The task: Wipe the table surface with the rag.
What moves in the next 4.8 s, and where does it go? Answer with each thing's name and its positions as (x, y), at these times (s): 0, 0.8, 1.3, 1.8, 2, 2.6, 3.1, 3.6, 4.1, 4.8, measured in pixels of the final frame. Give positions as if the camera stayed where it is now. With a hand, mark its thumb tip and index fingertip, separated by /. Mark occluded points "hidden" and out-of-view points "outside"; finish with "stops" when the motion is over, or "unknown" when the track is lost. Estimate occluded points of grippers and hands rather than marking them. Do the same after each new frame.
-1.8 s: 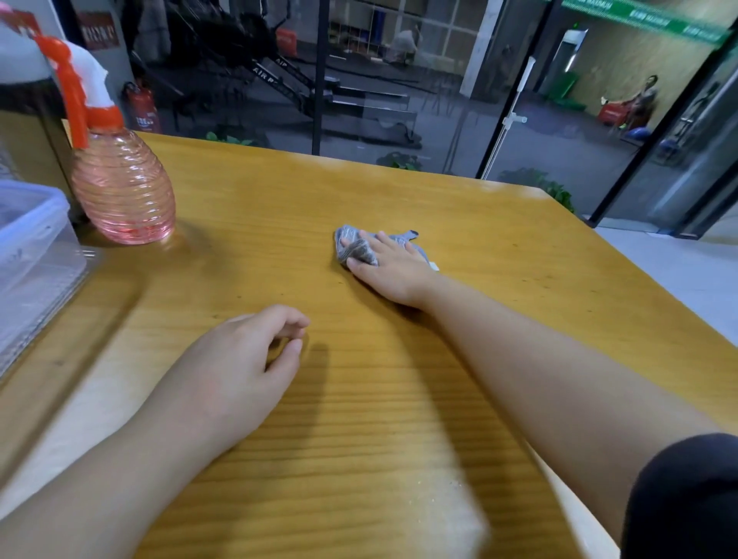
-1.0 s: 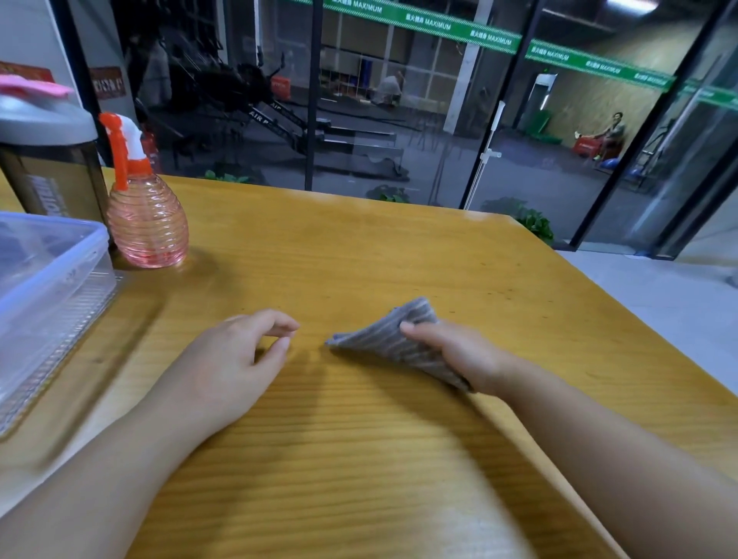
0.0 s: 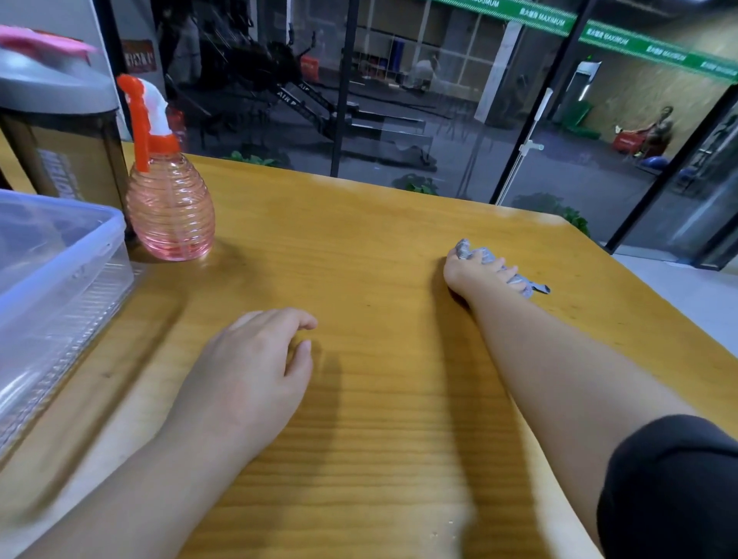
gray striped rag: (494, 267) (375, 237) (299, 271) (258, 320) (264, 378) (312, 296) (218, 339) (319, 426) (555, 381) (552, 418)
left hand: (307, 332)/(320, 313) (293, 330)/(306, 308) (178, 308)/(181, 253) (153, 296)/(186, 266) (140, 293)/(179, 260) (133, 274)/(175, 251) (112, 255)/(159, 237) (173, 285)/(213, 270) (259, 320)/(286, 314) (353, 374)/(379, 370)
right hand: (455, 255)/(481, 254) (351, 241)/(365, 227) (273, 289)/(275, 261) (234, 346)/(232, 303) (260, 397)/(233, 368) (268, 303)/(272, 300) (169, 380)/(158, 333) (304, 484)/(260, 438) (552, 340)/(503, 337) (513, 439)/(494, 389)

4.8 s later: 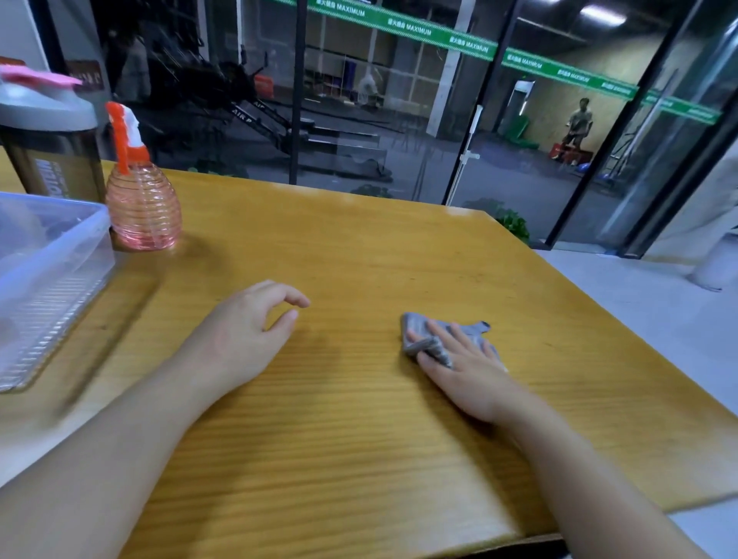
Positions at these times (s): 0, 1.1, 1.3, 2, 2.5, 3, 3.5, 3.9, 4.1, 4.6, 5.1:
gray striped rag: (443, 338) (552, 293) (541, 284) (430, 294) (435, 357) (445, 369) (620, 375) (643, 364) (638, 348) (602, 304) (570, 298)
left hand: (294, 309)/(312, 304) (337, 333)/(351, 334) (330, 327)/(346, 327) (329, 329)/(346, 325) (340, 354)/(355, 346) (414, 355)/(415, 339) (459, 350)/(465, 336) (496, 334)/(507, 320) (488, 334)/(490, 321) (501, 354)/(504, 342) (489, 344)/(496, 336)
right hand: (416, 354)/(405, 325) (533, 277)/(544, 285) (509, 268)/(533, 277) (401, 306)/(408, 283) (428, 358)/(394, 356) (400, 381)/(405, 336) (591, 370)/(583, 346) (619, 345)/(616, 343) (613, 335)/(622, 335) (641, 271)/(610, 290) (551, 297)/(556, 297)

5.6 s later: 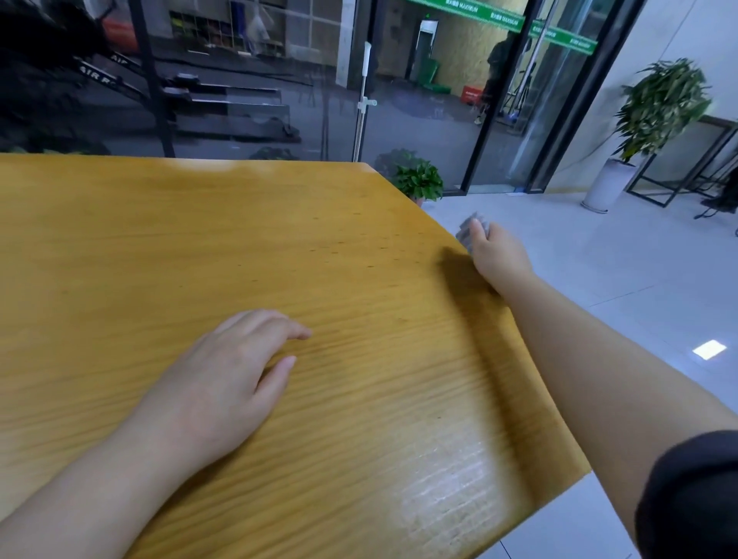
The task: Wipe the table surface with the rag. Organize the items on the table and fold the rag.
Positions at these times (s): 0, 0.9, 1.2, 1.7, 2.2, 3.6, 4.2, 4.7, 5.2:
gray striped rag: (472, 232) (368, 259) (333, 295) (458, 287) (360, 320) (506, 328) stops
left hand: (296, 359)/(312, 343) (279, 358)/(301, 335) (277, 362)/(300, 332) (290, 373)/(308, 348) (300, 377)/(322, 350) (157, 388)/(193, 356) outside outside outside
right hand: (475, 221)/(466, 250) (348, 271)/(358, 260) (317, 329)/(319, 298) (457, 298)/(460, 281) (338, 351)/(336, 315) (276, 356)/(260, 315) outside outside outside

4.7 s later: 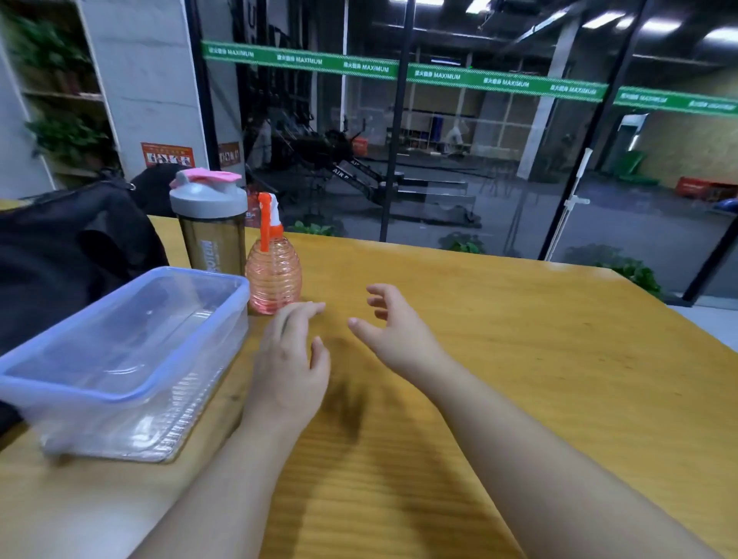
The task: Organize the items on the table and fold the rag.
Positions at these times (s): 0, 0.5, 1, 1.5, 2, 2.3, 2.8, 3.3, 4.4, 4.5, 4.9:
pink spray bottle with orange trigger: (273, 265) (272, 263) (325, 269) (419, 284) (418, 287) (418, 286) (416, 288) (583, 316) (643, 312) (641, 310) (638, 308)
shaker bottle with gray and pink lid: (213, 233) (213, 233) (213, 233) (213, 233) (213, 233) (222, 243) (272, 242) (449, 266) (559, 268) (563, 264) (575, 261)
left hand: (312, 340)/(321, 305) (299, 343)/(272, 293) (308, 336)/(282, 292) (323, 312)/(294, 245) (275, 217)/(217, 130) (263, 200)/(228, 158) (311, 212)/(301, 182) (492, 235)/(484, 203) (602, 240)/(594, 203) (599, 237)/(596, 202) (603, 234)/(603, 201)
right hand: (346, 315)/(364, 282) (257, 253)/(281, 210) (308, 235)/(330, 239) (411, 249)/(420, 250) (409, 251)/(417, 254) (408, 251)/(416, 256) (412, 252)/(422, 259) (579, 274)/(592, 283) (646, 272)/(653, 279) stops

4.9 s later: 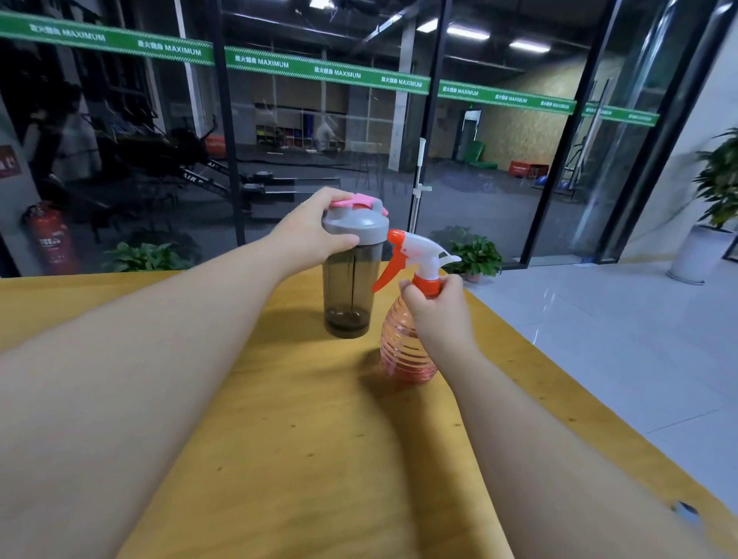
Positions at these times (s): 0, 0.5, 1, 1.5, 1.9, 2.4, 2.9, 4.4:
shaker bottle with gray and pink lid: (352, 270) (386, 274) (378, 275) stops
clear container with blue-rimmed lid: outside outside outside outside outside outside outside (179, 405)
left hand: (359, 236)/(355, 195) (385, 231)/(389, 185) (325, 296)/(343, 216) (202, 394)/(168, 279) outside unknown
right hand: (405, 276)/(422, 282) (403, 272)/(421, 285) (383, 322)/(446, 281) (309, 379)/(411, 320) outside/(173, 396) unknown

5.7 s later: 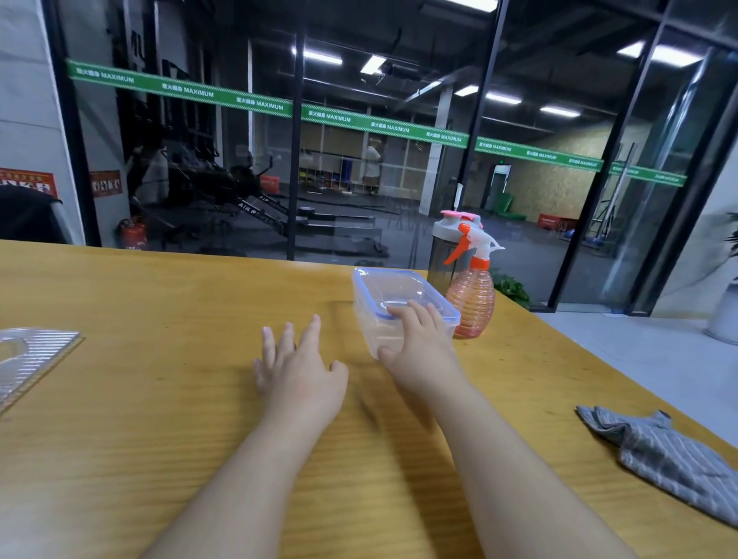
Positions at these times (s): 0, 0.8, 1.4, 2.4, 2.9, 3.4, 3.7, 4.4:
clear ribbed plastic tray: (25, 360) (25, 360) (25, 360) outside outside (74, 404) (117, 409) (153, 424)
left hand: (332, 352)/(310, 305) (319, 346)/(292, 302) (139, 362)/(109, 318) (21, 427)/outside (86, 423)/(36, 371) (61, 391)/outside (107, 400)/(42, 377) (119, 406)/(124, 352)
right hand: (383, 341)/(389, 301) (368, 337)/(393, 287) (250, 356)/(282, 307) (242, 367)/(272, 321) (216, 376)/(240, 330) (191, 386)/(208, 342) (148, 398)/(185, 360) (181, 388)/(217, 350)

